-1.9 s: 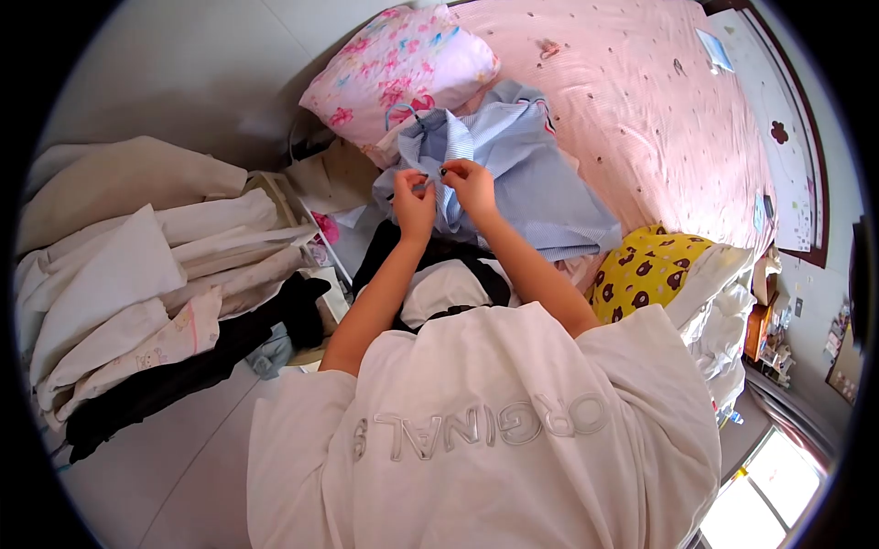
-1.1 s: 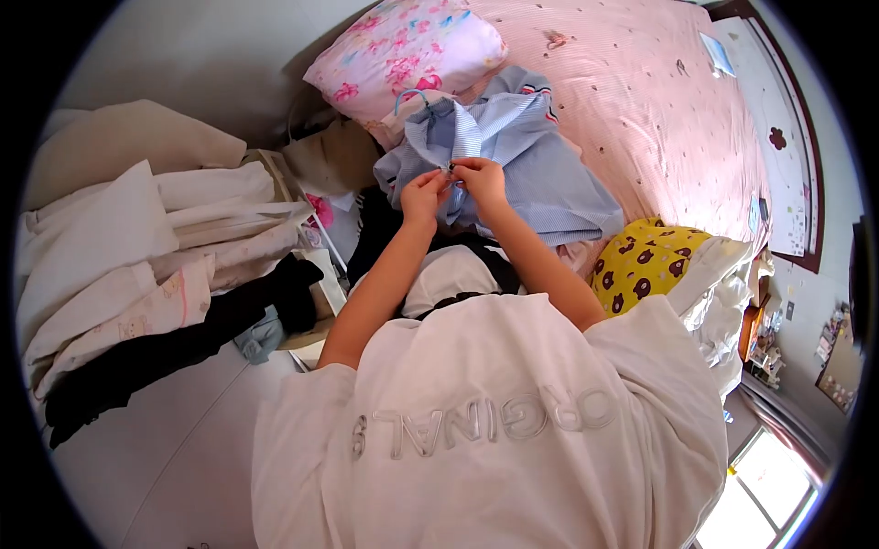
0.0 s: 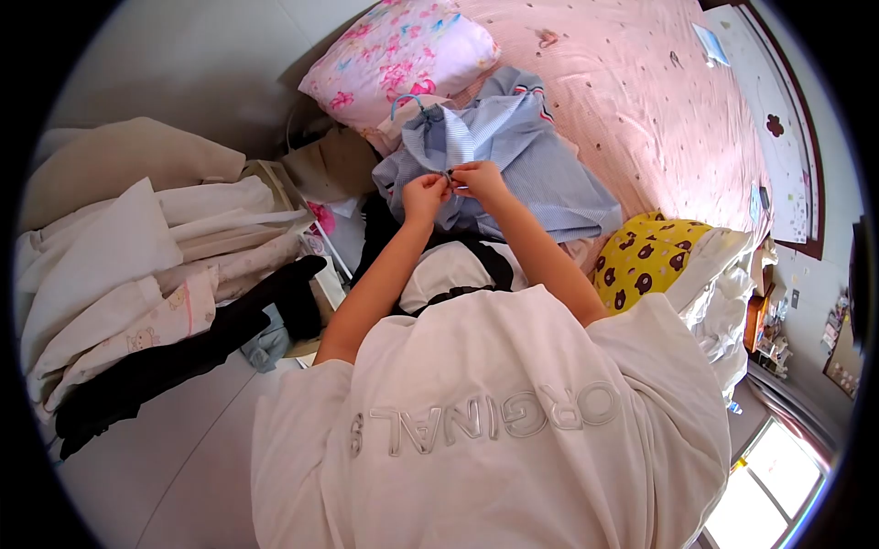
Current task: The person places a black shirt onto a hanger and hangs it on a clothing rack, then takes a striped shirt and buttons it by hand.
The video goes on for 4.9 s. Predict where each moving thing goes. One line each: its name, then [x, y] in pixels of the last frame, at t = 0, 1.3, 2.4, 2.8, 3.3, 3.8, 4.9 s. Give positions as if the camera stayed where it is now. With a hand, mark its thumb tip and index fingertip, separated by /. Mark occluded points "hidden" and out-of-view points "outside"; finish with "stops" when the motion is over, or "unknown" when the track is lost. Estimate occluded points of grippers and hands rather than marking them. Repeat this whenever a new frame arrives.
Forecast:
left hand: [444, 177]/[448, 179] [443, 176]/[445, 181] [447, 177]/[447, 184] [445, 181]/[439, 184] [407, 158]/[411, 158] [413, 149]/[419, 151] [427, 177]/[414, 166]

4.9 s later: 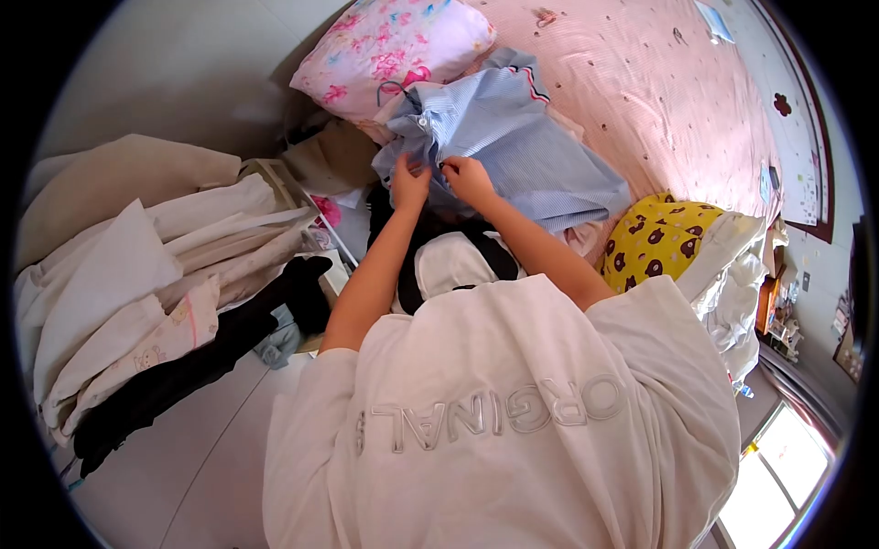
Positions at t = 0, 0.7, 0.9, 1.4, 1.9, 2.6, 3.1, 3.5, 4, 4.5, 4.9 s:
left hand: [426, 167]/[413, 156] [442, 173]/[444, 174] [444, 176]/[445, 177] [437, 175]/[438, 172] [439, 179]/[442, 172] [445, 177]/[442, 172] [439, 172]/[442, 180] [411, 152]/[416, 155] [419, 147]/[423, 152] [419, 146]/[424, 151] [451, 163]/[425, 166]
right hand: [444, 168]/[444, 168] [455, 169]/[454, 165] [456, 168]/[458, 167] [454, 171]/[455, 171] [453, 177]/[450, 175] [452, 175]/[457, 176] [452, 172]/[455, 174] [469, 171]/[470, 167] [442, 165]/[449, 158] [449, 156]/[455, 157] [461, 164]/[470, 163]

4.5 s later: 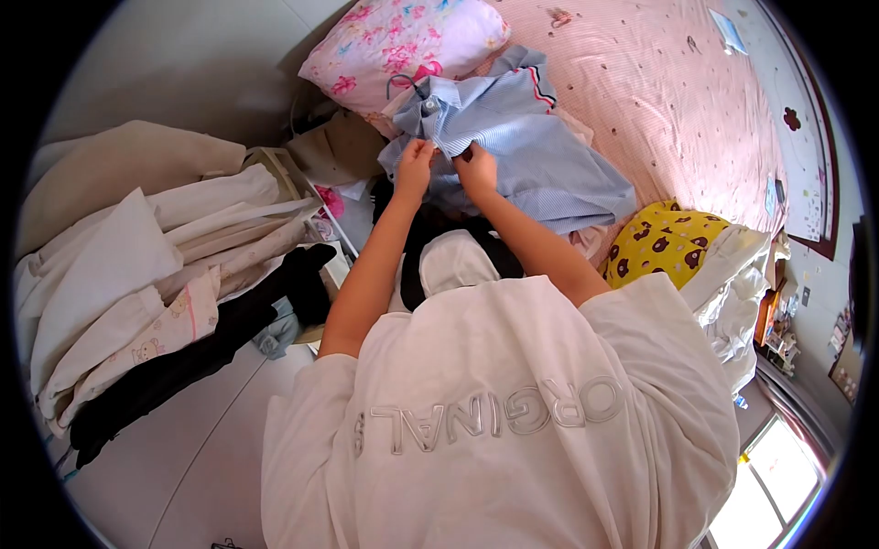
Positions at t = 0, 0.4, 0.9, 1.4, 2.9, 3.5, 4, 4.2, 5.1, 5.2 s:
left hand: [428, 142]/[433, 148] [460, 161]/[433, 163] [448, 173]/[448, 170] [438, 165]/[442, 162] [449, 193]/[448, 173] [446, 186]/[450, 184] stops
right hand: [458, 154]/[464, 155] [470, 162]/[479, 161] [469, 163]/[477, 158] [464, 173]/[468, 161] [466, 187]/[467, 184] [465, 186]/[464, 183] [463, 187]/[463, 182] [462, 190]/[460, 182] stops

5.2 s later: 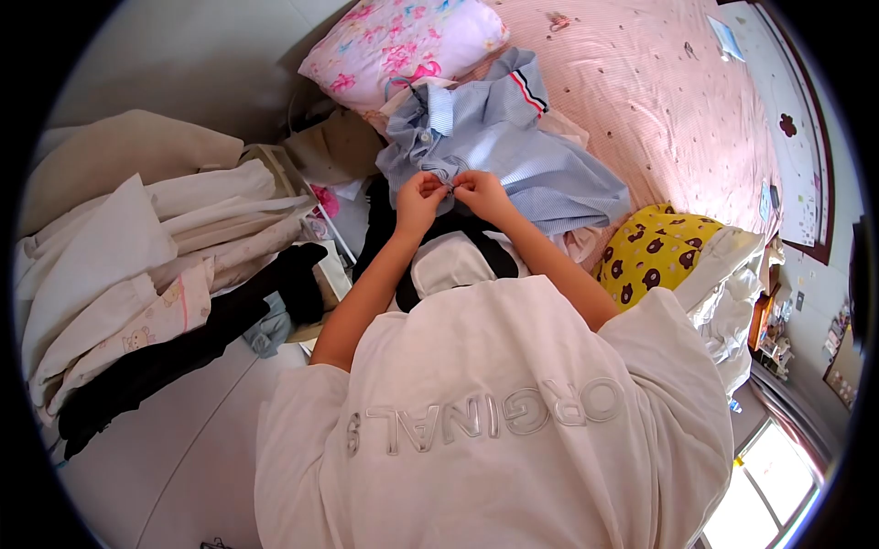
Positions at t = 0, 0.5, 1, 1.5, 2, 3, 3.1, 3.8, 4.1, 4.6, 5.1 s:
left hand: [446, 188]/[443, 182] [448, 187]/[447, 193] [450, 197]/[446, 202] [431, 162]/[432, 168] [442, 129]/[446, 135] [450, 115]/[453, 120] [452, 115]/[456, 119] [469, 170]/[455, 163] [459, 170]/[451, 162] [451, 178]/[452, 170] [447, 177]/[445, 165]
right hand: [457, 191]/[457, 185] [458, 184]/[458, 179] [459, 190]/[459, 186] [471, 166]/[474, 160] [469, 168]/[478, 156] [469, 157]/[469, 159] [472, 155]/[472, 156] [474, 150]/[472, 151] [471, 155]/[467, 158] [472, 174]/[474, 169] [467, 175]/[467, 174]

